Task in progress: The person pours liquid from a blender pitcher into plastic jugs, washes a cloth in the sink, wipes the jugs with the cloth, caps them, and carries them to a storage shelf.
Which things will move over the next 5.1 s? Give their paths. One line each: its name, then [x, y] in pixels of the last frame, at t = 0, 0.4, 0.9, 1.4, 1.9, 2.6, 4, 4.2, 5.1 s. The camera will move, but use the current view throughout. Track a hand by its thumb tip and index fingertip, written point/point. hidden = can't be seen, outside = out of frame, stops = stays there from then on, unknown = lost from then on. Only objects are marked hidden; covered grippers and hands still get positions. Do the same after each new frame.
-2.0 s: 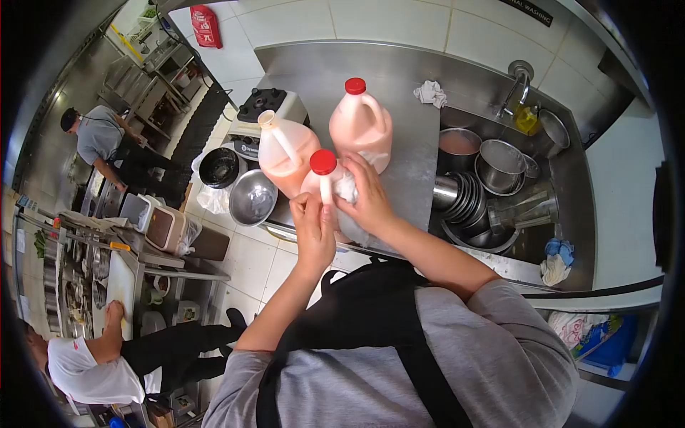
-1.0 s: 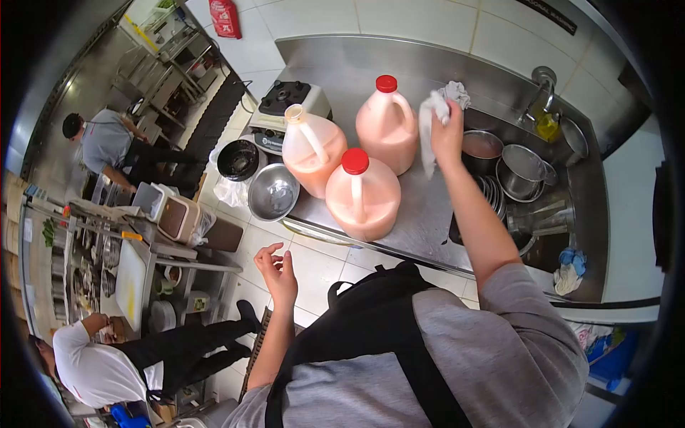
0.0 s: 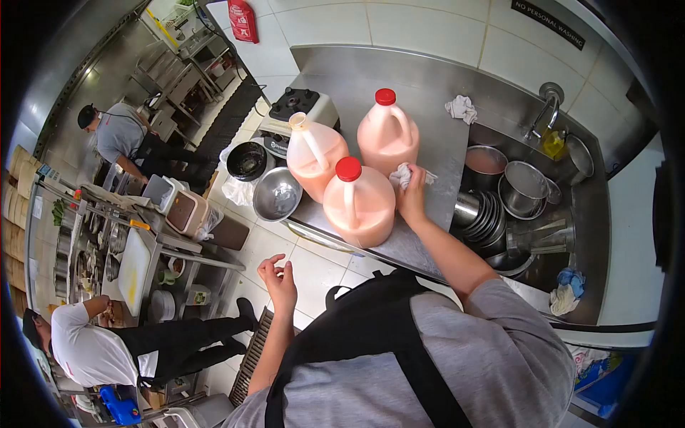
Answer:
full plastic jug of pink liquid: [387, 135] [376, 139] [385, 133] [379, 133] [380, 135] [381, 128] [396, 115] [383, 116] [383, 116]
white wiping cloth: [407, 175] [392, 130] [386, 124] [383, 144] [393, 131] [389, 146] [382, 156] [410, 163] [384, 189]
left hand: [287, 262]/[283, 255] [293, 258]/[289, 251] [277, 273]/[273, 268] [267, 281]/[263, 276] [273, 281]/[268, 276] [290, 266]/[287, 261] [275, 287]/[271, 282] [270, 294]/[266, 289] [358, 226]/[328, 182]
right hand: [404, 179]/[411, 160] [375, 84]/[379, 78] [370, 136]/[359, 122] [393, 144]/[375, 127] [394, 82]/[386, 96] [391, 137]/[404, 125] [397, 164]/[388, 152] [418, 161]/[413, 150] [371, 208]/[375, 183]

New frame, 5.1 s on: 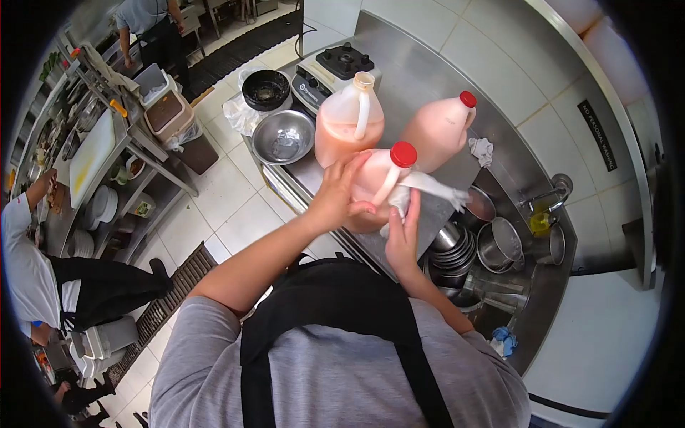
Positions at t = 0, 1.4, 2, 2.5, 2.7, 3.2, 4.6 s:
full plastic jug of pink liquid: [378, 186] [400, 189] [403, 179] [405, 179] [411, 178] [424, 179] [424, 179]
partly filled plastic jug: [349, 123] [349, 123] [349, 123] [349, 123] [349, 122] [358, 161] [358, 162]
white wiping cloth: [420, 190] [383, 226] [389, 165] [371, 200] [382, 201] [389, 151] [336, 169]
left hand: [377, 212]/[370, 155] [441, 174]/[430, 142] [311, 146]/[347, 153] [310, 152]/[318, 150] [352, 122]/[356, 118] [346, 128]/[344, 153] [310, 140]/[334, 147]
right hand: [401, 202]/[412, 179] [370, 241]/[373, 224] [363, 184]/[369, 161] [352, 213]/[347, 196] [368, 217]/[359, 201] [408, 125]/[412, 112] [335, 168]/[351, 144]

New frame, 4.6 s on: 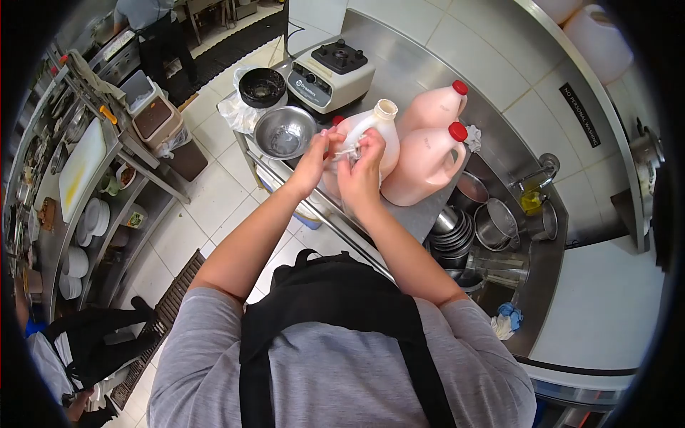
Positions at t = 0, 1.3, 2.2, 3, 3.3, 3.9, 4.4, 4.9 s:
full plastic jug of pink liquid: [424, 166] [424, 166] [424, 166] [424, 166] [424, 166] [424, 166] [428, 155] [417, 153]
partly filled plastic jug: [364, 150] [364, 148] [356, 138] stops
white wiping cloth: [348, 155] [390, 170] [384, 145] [373, 196] [370, 204] stops
left hand: [322, 128]/[343, 135] [353, 154]/[350, 141] [345, 112]/[350, 110] [336, 107]/[336, 95] [280, 128]/[274, 111] [281, 142]/[273, 140] [266, 188]/[254, 172] [227, 218]/[213, 212]
right hand: [348, 154]/[364, 130] [391, 100]/[379, 99] [394, 127]/[394, 104] [382, 208]/[386, 196] [369, 230]/[372, 212] [362, 229]/[369, 208] [458, 134]/[457, 116] [442, 129]/[454, 123]

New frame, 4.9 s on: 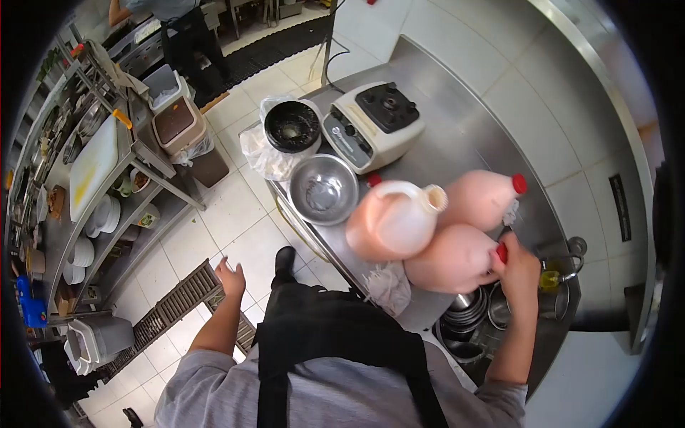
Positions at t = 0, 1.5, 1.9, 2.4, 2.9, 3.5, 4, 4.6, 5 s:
partly filled plastic jug: [392, 220] [392, 220] [392, 220] [395, 224] [403, 232] [404, 231] [404, 224] [400, 216] [404, 232]
red screw cap: [374, 181] hidden [454, 190] [454, 209] [460, 224] [458, 217] [464, 228] [451, 214] [452, 213]
left hand: [239, 263]/[225, 254] [401, 183]/[406, 181] [444, 197]/[460, 185] [451, 220]/[455, 194] [450, 229]/[463, 236] [455, 224]/[464, 205] [469, 220]/[488, 206] [452, 219]/[450, 199] [448, 230]/[465, 208]
right hand: [490, 251]/[505, 246] [411, 316]/[417, 313] [425, 329]/[433, 329] [433, 347]/[441, 347] [442, 360]/[447, 361] [438, 354]/[443, 354] [418, 281]/[438, 270] [408, 233]/[460, 220] [442, 249]/[481, 238]

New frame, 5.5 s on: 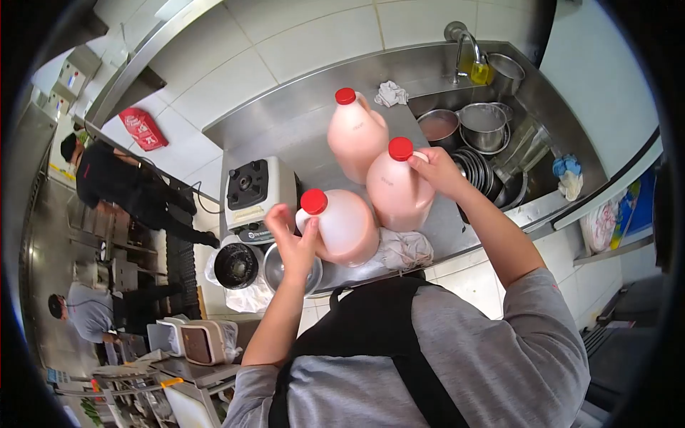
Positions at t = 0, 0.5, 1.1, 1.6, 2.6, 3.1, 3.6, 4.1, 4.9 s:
full plastic jug of pink liquid: [400, 187] [493, 222] [540, 241] [534, 244] [350, 406] outside outside outside outside
full plastic jug of pink liquid: [358, 136] [358, 136] [401, 138] [435, 206] outside outside outside outside outside
left hand: [317, 216]/[296, 205] [425, 146]/[406, 124] [395, 100]/[400, 106] [401, 159]/[408, 196] outside outside outside outside outside
right hand: [406, 155]/[405, 164] [519, 195]/[514, 207] [555, 250]/[551, 246] [563, 248]/[555, 256] [341, 394]/[353, 384] outside outside outside outside

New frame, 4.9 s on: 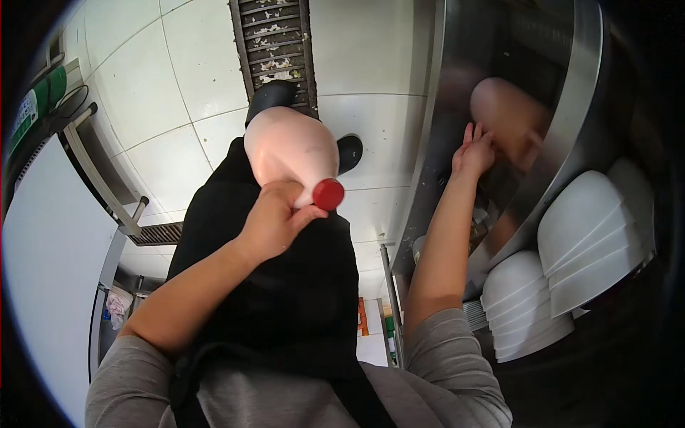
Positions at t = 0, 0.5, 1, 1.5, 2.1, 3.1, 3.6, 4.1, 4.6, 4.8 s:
full plastic jug of pink liquid: [511, 120] [530, 84] [530, 84] [530, 84] hidden hidden hidden hidden hidden hidden
full plastic jug of pink liquid: [291, 153] [377, 182] [474, 148] [493, 107] [508, 63] hidden hidden hidden hidden hidden
left hand: [327, 212]/[304, 207] [427, 244]/[398, 238] [493, 162]/[504, 146] [500, 160]/[517, 151] [239, 179]/[241, 164] unknown
right hand: [495, 130]/[497, 124] [375, 156]/[356, 152] [460, 179]/[447, 169] [485, 130]/[477, 111] [497, 112]/[489, 99] [298, 351]/[303, 342] [228, 369]/[231, 357] [189, 342]/[188, 337] [228, 351]/[226, 344] [277, 383]/[276, 377]

